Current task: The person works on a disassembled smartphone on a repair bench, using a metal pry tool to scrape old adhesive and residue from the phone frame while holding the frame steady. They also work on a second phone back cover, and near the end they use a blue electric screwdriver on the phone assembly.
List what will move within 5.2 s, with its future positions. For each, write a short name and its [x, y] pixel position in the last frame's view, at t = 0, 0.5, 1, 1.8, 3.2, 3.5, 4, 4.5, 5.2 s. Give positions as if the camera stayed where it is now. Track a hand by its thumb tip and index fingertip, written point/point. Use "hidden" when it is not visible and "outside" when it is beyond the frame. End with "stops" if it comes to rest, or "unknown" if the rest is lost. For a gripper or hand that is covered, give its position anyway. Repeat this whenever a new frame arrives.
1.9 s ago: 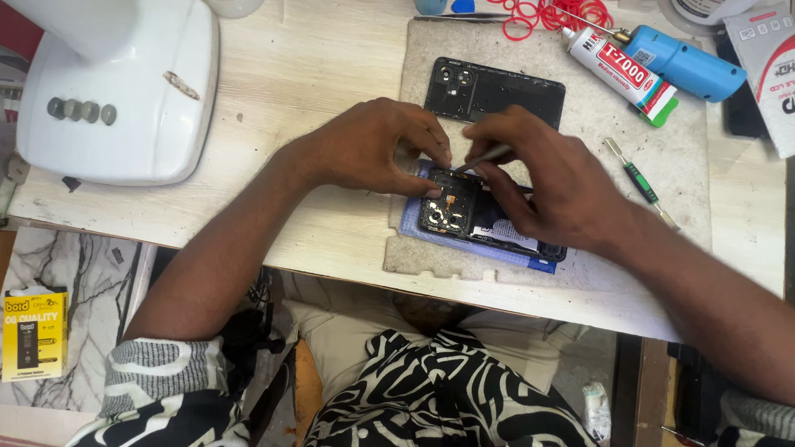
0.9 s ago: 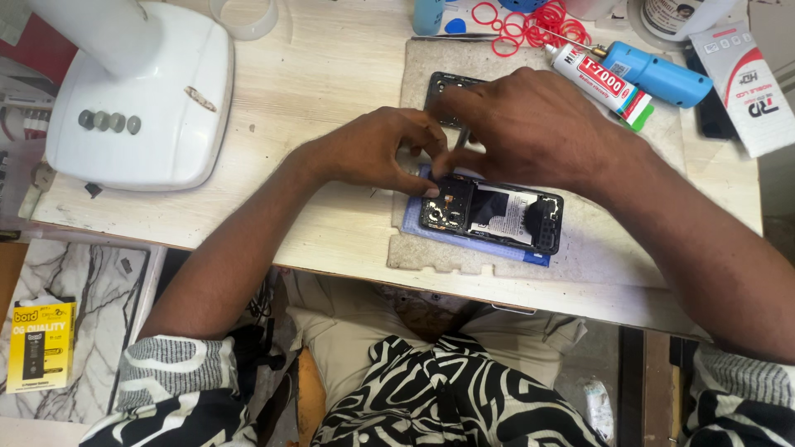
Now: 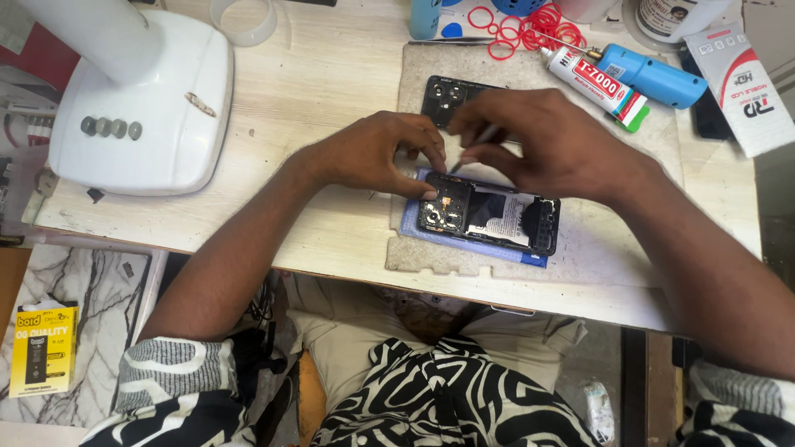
slim silver precision screwdriver: [481, 140] [505, 156] [504, 158] [506, 158] [483, 157] [482, 159] [484, 162] [491, 158] [495, 157]
left hand: [429, 202]/[440, 173] [428, 203]/[439, 175] [434, 198]/[457, 184] [438, 195]/[458, 193] [440, 110]/[439, 103] [443, 128]/[448, 118] [450, 114]/[453, 108] [437, 191]/[439, 185] [436, 178]/[441, 171]
right hand: [470, 158]/[460, 127] [499, 171]/[495, 149] [500, 174]/[495, 150] [498, 173]/[496, 149] [471, 178]/[460, 153] [482, 171]/[483, 139] [478, 172]/[481, 141] [482, 176]/[472, 146] [478, 169]/[475, 135]

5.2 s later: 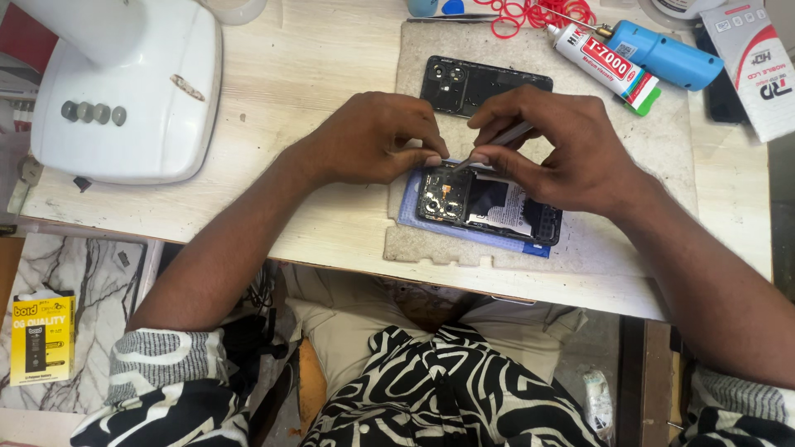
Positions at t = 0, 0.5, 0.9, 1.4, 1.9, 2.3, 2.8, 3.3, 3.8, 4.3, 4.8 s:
slim silver precision screwdriver: [497, 143] [507, 143] [516, 163] [515, 165] [516, 165] [499, 171] [470, 180] [475, 183] [542, 90] [519, 113] [525, 90]
left hand: [436, 164]/[441, 157] [433, 171]/[437, 166] [445, 194]/[451, 188] [442, 193]/[448, 189] [445, 194]/[447, 189] [446, 189]/[446, 183] [433, 175]/[442, 171] [434, 167]/[453, 168] [429, 160]/[441, 168] [457, 151]/[452, 142] [440, 115]/[441, 109]
right hand: [480, 155]/[477, 119] [496, 149]/[494, 109] [510, 163]/[512, 128] [508, 165]/[511, 132] [509, 165]/[515, 139] [492, 222]/[471, 186] [457, 215]/[428, 142] [463, 215]/[435, 158] [536, 83]/[536, 65] [523, 111]/[519, 84] [521, 89]/[524, 63]

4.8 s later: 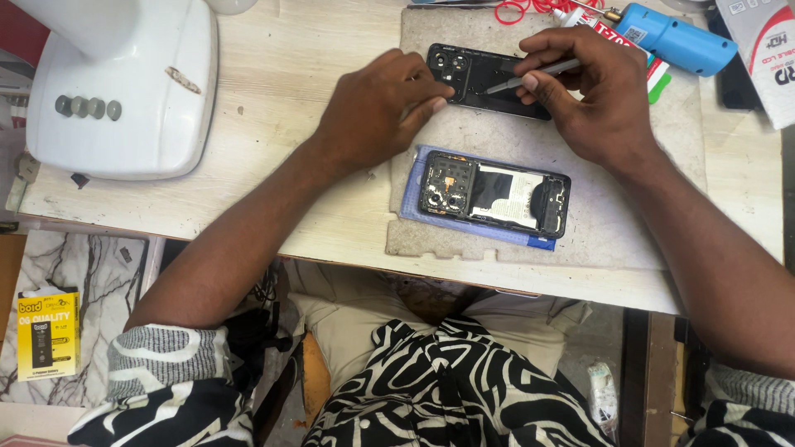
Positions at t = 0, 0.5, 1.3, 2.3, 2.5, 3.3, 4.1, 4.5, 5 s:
slim silver precision screwdriver: [529, 78] [539, 77] [526, 114] [521, 118] [526, 121] [519, 181] [513, 189] hidden hidden
left hand: [442, 105]/[443, 99] [454, 120]/[451, 96] [452, 135]/[447, 129] [423, 107]/[435, 98] [441, 124]/[447, 116] [449, 202]/[453, 192] [451, 194]/[449, 180] [436, 171]/[449, 160] [450, 168]/[449, 159]
right hand: [525, 77]/[528, 51] [540, 67]/[544, 39] [530, 101]/[528, 73] [520, 110]/[517, 82] [526, 129]/[523, 89] [520, 190]/[513, 158] [503, 198]/[505, 173] [508, 210]/[442, 192] [472, 214]/[457, 168]

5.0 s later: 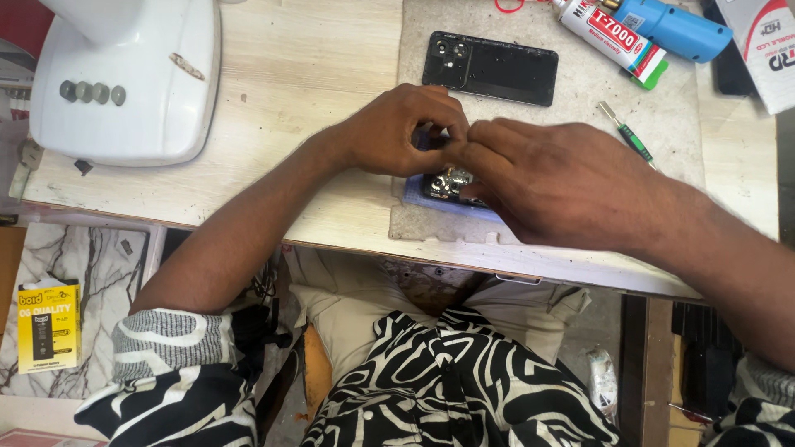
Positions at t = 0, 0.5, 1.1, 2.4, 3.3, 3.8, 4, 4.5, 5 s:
slim silver precision screwdriver: hidden hidden hidden hidden [519, 87] [527, 57] [531, 53] [493, 165] [488, 166]
left hand: [450, 160]/[449, 150] [454, 160]/[451, 150] [439, 142]/[448, 141] [421, 88]/[425, 100] [421, 83]/[431, 96] [421, 81]/[431, 97] [421, 80]/[431, 96] [442, 148]/[451, 135] [440, 156]/[452, 145]
right hand: [473, 203]/[458, 157] [459, 206]/[449, 160] [491, 197]/[428, 171] [498, 199]/[429, 167] [506, 87]/[499, 49] [512, 42]/[510, 11] [514, 30]/[510, 5] [497, 173]/[485, 143] [494, 174]/[482, 151]

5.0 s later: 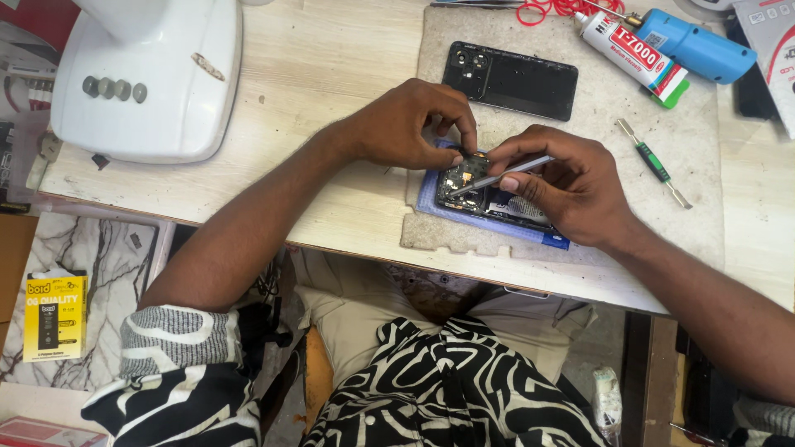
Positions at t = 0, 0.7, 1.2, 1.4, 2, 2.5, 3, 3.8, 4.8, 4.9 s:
slim silver precision screwdriver: [499, 176] [498, 181] hidden hidden hidden hidden [544, 48] [524, 105] [518, 133] [519, 132]
left hand: [452, 164]/[464, 154] [451, 166]/[463, 154] [449, 166]/[457, 140] [449, 163]/[455, 140] [449, 161]/[453, 139] [464, 151]/[463, 135] [436, 75]/[436, 66] [452, 89]/[450, 81] [450, 145]/[457, 138] [449, 146]/[459, 138]
right hand: [505, 185]/[495, 161] [500, 185]/[491, 166] [439, 192]/[432, 154] [445, 199]/[440, 161] [436, 223]/[399, 154] [441, 188]/[417, 158] [509, 19]/outside [515, 96]/[517, 73] [515, 131]/[514, 108] [516, 129]/[515, 106]

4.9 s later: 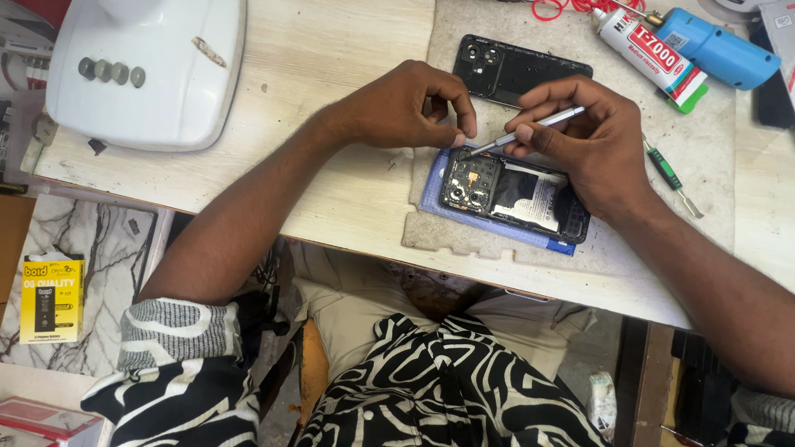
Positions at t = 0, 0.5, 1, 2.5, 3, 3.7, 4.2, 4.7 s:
slim silver precision screwdriver: [527, 130] [523, 133] [532, 129] [517, 146] [516, 148] [513, 152] stops
left hand: [455, 141]/[465, 134] [458, 152]/[462, 140] stops
right hand: [524, 127]/[524, 103] [521, 129]/[520, 99] [529, 123]/[535, 102] [513, 146]/[513, 129] [513, 146]/[514, 137] [513, 149]/[513, 143] [517, 152]/[516, 147] [513, 155]/[512, 149]

